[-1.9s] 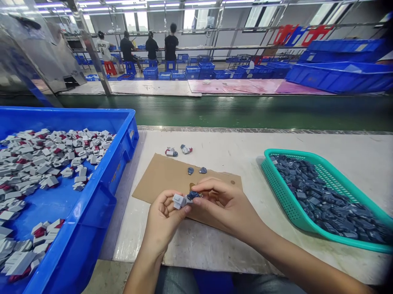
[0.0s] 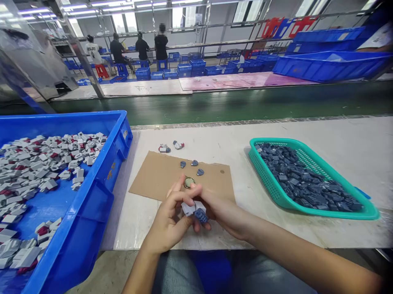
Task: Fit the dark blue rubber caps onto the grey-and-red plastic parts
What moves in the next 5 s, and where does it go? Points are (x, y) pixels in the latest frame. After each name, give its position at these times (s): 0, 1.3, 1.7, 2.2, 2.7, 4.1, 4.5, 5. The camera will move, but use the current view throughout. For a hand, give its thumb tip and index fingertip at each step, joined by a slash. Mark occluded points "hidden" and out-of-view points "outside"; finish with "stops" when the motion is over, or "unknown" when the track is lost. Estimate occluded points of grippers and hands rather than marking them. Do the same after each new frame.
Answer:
grey-and-red plastic part: (189, 208) (220, 176) (222, 176) (224, 175) (225, 175) hidden hidden (254, 198)
dark blue rubber cap: (201, 216) (221, 183) (224, 177) (221, 178) (221, 177) (222, 179) (228, 185) (241, 198)
left hand: (197, 212)/(193, 209) (197, 209)/(202, 199) (205, 216)/(211, 209) (243, 239)/(241, 217) (243, 240)/(240, 219) (241, 235)/(238, 218) (238, 230)/(239, 217) (224, 222)/(219, 198)
right hand: (187, 185)/(184, 205) (214, 165)/(213, 175) (216, 162)/(226, 173) (215, 168)/(222, 173) (219, 165)/(220, 170) (215, 166)/(219, 176) (211, 169)/(217, 176) (237, 176)/(235, 189)

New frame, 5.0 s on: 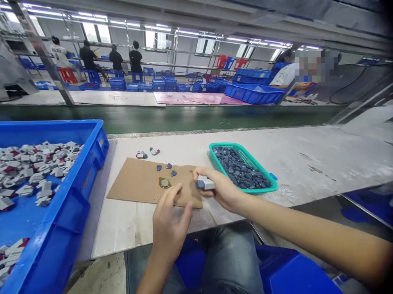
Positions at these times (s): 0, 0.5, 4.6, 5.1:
grey-and-red plastic part: (207, 183) (243, 214) hidden hidden
dark blue rubber cap: (200, 185) (233, 213) hidden hidden
left hand: (189, 203)/(184, 186) (227, 215)/(232, 205) outside unknown
right hand: (196, 169)/(196, 179) (219, 198)/(226, 213) unknown

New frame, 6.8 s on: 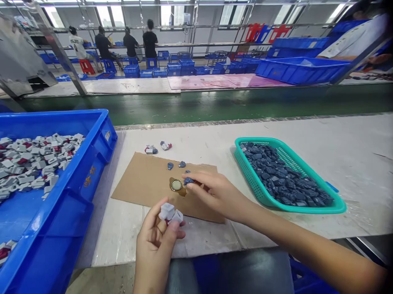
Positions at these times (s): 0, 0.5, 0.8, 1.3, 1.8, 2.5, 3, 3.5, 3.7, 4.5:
grey-and-red plastic part: (171, 214) (168, 224) (154, 216) (154, 217) (162, 215) (153, 220) (151, 194) (162, 199) stops
dark blue rubber cap: (188, 180) (176, 211) (179, 178) (174, 185) (176, 183) (175, 181) (176, 180) (177, 180) (174, 188) (172, 194)
left hand: (179, 216)/(168, 202) (179, 212)/(178, 209) (158, 209)/(157, 198) (162, 215)/(160, 204) (164, 214)/(145, 195) (150, 236)/(146, 226) (158, 197)/(146, 204) (172, 198)/(166, 193) stops
right hand: (191, 187)/(181, 183) (183, 214)/(168, 205) (182, 181)/(175, 177) (178, 183)/(178, 186) (179, 182)/(177, 184) (179, 182)/(177, 184) (179, 181)/(176, 180) (179, 181)/(177, 176) (175, 192)/(174, 185) (175, 197)/(173, 194)

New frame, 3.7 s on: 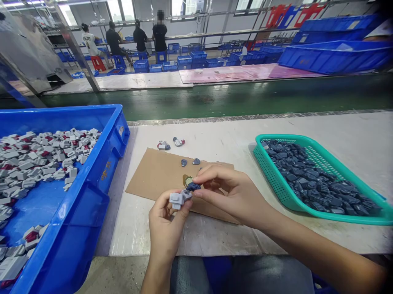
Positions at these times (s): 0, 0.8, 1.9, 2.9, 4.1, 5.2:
grey-and-red plastic part: (179, 198) (179, 199) (179, 198) (215, 202) (224, 177) hidden
dark blue rubber cap: (193, 187) (190, 192) (191, 192) (215, 213) (218, 180) (218, 177)
left hand: (191, 199)/(184, 193) (191, 199)/(184, 194) (191, 201)/(186, 195) (211, 220)/(199, 189) (208, 226)/(213, 214) (212, 222)/(216, 213)
right hand: (194, 191)/(193, 183) (193, 196)/(192, 192) (196, 192)/(187, 184) (211, 190)/(211, 204) (211, 169)/(216, 176) (214, 166)/(221, 176)

